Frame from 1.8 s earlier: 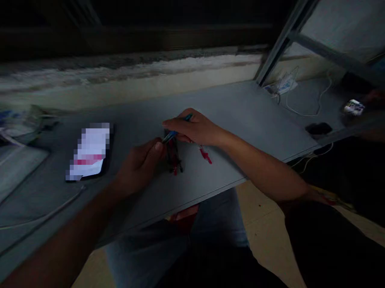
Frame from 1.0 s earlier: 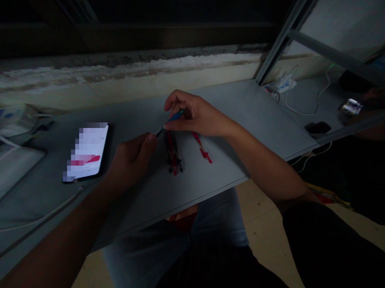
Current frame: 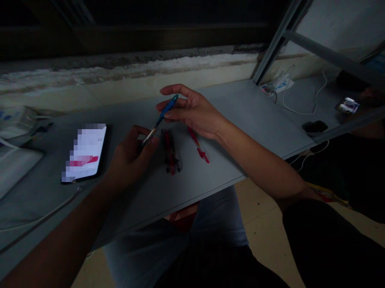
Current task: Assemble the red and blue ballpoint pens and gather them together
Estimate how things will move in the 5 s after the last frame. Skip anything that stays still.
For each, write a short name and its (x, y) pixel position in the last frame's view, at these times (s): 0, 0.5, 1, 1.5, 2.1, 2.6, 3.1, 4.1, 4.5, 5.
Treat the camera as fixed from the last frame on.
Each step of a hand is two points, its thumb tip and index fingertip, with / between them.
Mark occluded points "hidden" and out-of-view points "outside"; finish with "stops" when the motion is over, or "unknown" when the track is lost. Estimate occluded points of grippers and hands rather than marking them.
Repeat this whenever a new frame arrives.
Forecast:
blue ballpoint pen: (155, 127) (162, 123) (162, 135) (160, 136) (156, 138) (151, 136) (168, 132) (174, 143) stops
left hand: (156, 139)/(151, 142) (162, 144)/(158, 151) (164, 145)/(158, 157) (163, 144)/(161, 152) (161, 143)/(161, 143) (156, 141)/(158, 140) (172, 157)/(172, 136) (182, 174)/(181, 162) (182, 172)/(178, 164) (182, 172)/(178, 164)
right hand: (160, 117)/(161, 99) (155, 102)/(166, 105) (151, 125)/(170, 127) (161, 119)/(176, 125) (172, 129)/(177, 129) (168, 123)/(181, 130) (162, 108)/(180, 119) (169, 124)/(181, 131) stops

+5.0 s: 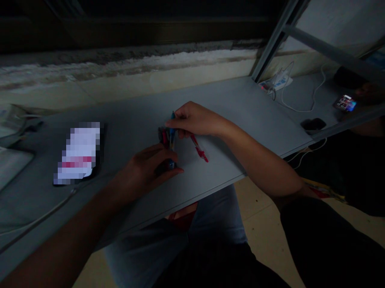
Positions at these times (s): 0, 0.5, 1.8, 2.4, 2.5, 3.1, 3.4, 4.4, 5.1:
blue ballpoint pen: (171, 141) (172, 141) (191, 146) hidden hidden hidden (191, 146) stops
black ballpoint pen: (172, 151) (172, 151) (172, 151) (172, 144) (172, 144) (177, 141) (181, 139) (163, 123) (155, 122)
left hand: (181, 171)/(176, 164) (181, 171)/(176, 164) (182, 163)/(172, 157) (174, 158)/(170, 160) (174, 157)/(171, 159) (173, 156)/(169, 163) (170, 154)/(165, 159) (152, 140)/(154, 132) (140, 128)/(147, 144)
right hand: (165, 124)/(178, 132) (165, 125)/(180, 134) (175, 128)/(183, 129) (169, 148)/(162, 144) (168, 147)/(162, 142) (170, 142)/(166, 140) (178, 139)/(171, 137) (152, 93)/(175, 120) (155, 108)/(166, 112)

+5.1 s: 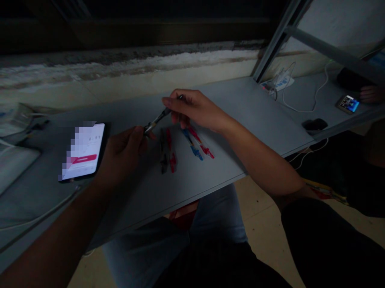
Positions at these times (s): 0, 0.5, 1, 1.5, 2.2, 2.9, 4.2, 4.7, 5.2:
black ballpoint pen: (158, 120) (161, 122) (164, 127) (168, 128) (164, 125) (156, 133) (157, 137) (172, 142) (172, 144)
left hand: (142, 127)/(149, 142) (149, 132)/(156, 144) (158, 138)/(159, 147) (161, 141)/(166, 144) (162, 143)/(164, 132) (158, 139)/(158, 132) (160, 142)/(161, 134) (182, 168)/(180, 146) (184, 175)/(178, 165)
right hand: (158, 107)/(168, 111) (163, 114)/(166, 100) (168, 131)/(153, 110) (175, 126)/(158, 110) (158, 112)/(163, 98) (153, 118)/(165, 114) (165, 119)/(176, 124) (165, 112)/(180, 122) (165, 121)/(180, 129)

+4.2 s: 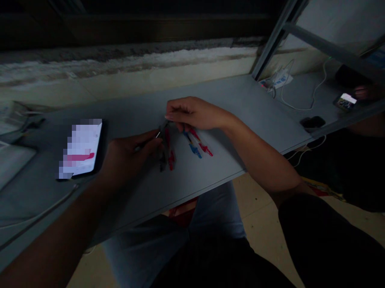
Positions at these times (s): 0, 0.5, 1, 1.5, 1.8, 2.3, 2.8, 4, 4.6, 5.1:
black ballpoint pen: (156, 136) (170, 141) (171, 143) (170, 142) (171, 141) (178, 145) (185, 149) stops
red ballpoint pen: (170, 150) (170, 150) (170, 150) (170, 150) (170, 150) (170, 150) (169, 145) (164, 137) stops
left hand: (159, 141)/(160, 134) (181, 167)/(179, 144) (183, 173)/(177, 164) (184, 170)/(178, 163) (185, 170)/(180, 161) (183, 168)/(177, 144) (171, 152)/(161, 158) (157, 140)/(162, 159) (156, 142)/(163, 155) (156, 146)/(165, 150)
right hand: (163, 118)/(174, 123) (163, 111)/(178, 121) (164, 120)/(178, 128) (161, 123)/(179, 132) (160, 120)/(179, 130) (164, 120)/(181, 129) (167, 128)/(179, 133) (155, 141)/(178, 128) (171, 132)/(172, 125) (175, 124)/(180, 122)

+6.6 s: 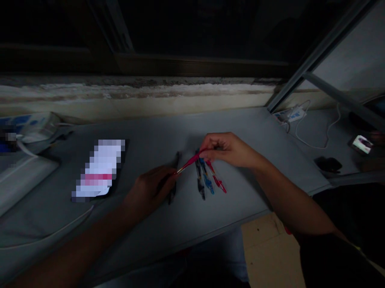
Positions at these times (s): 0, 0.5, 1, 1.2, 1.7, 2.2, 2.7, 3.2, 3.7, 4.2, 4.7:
red ballpoint pen: (180, 170) (182, 168) (188, 176) (193, 180) (192, 180) (193, 181) (196, 179) stops
black ballpoint pen: (174, 178) (174, 178) (174, 178) (174, 178) (174, 178) (174, 178) (174, 178) (175, 171) (168, 170) (190, 180) (196, 177)
left hand: (178, 176)/(180, 177) (177, 175)/(178, 176) (184, 194)/(189, 180) (195, 211)/(195, 208) (198, 210)/(193, 208) (199, 210)/(193, 209) (192, 194)/(188, 189) (173, 178)/(165, 182) (163, 168)/(156, 170) (183, 184)/(181, 181) (182, 180)/(180, 194)
right hand: (196, 156)/(204, 157) (196, 153)/(205, 159) (191, 154)/(203, 160) (186, 161)/(201, 164) (186, 161)/(199, 166) (185, 161)/(199, 167) (189, 156)/(199, 158) (182, 174)/(196, 175) (180, 168)/(192, 164) (186, 158)/(209, 173) (196, 174)/(202, 163)

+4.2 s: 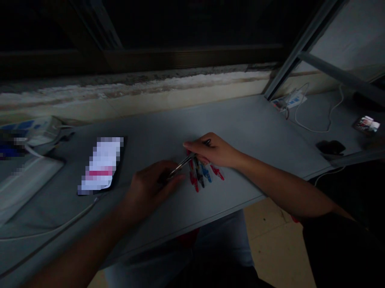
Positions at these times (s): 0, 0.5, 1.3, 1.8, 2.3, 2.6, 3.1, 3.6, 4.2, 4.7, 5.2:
black ballpoint pen: (182, 165) (187, 162) (186, 163) (192, 172) (190, 160) (188, 160) (186, 162) (196, 167) (189, 165) (186, 167) (182, 166)
left hand: (180, 173)/(178, 171) (178, 169)/(179, 184) (183, 174)/(182, 180) (187, 182)/(184, 198) (186, 179)/(184, 189) (184, 179)/(181, 189) (183, 175)/(179, 185) (184, 176)/(182, 188) (184, 174)/(183, 182) (185, 174)/(184, 181) (180, 172)/(181, 166)
right hand: (177, 146)/(204, 160) (189, 161)/(196, 151) (191, 150)/(189, 146) (201, 152)/(206, 154) (195, 134)/(195, 128) (195, 130)/(196, 124) (187, 155)/(190, 147) (189, 143)/(199, 145) (191, 147)/(198, 143) (185, 145)/(201, 150) (183, 141)/(210, 152)

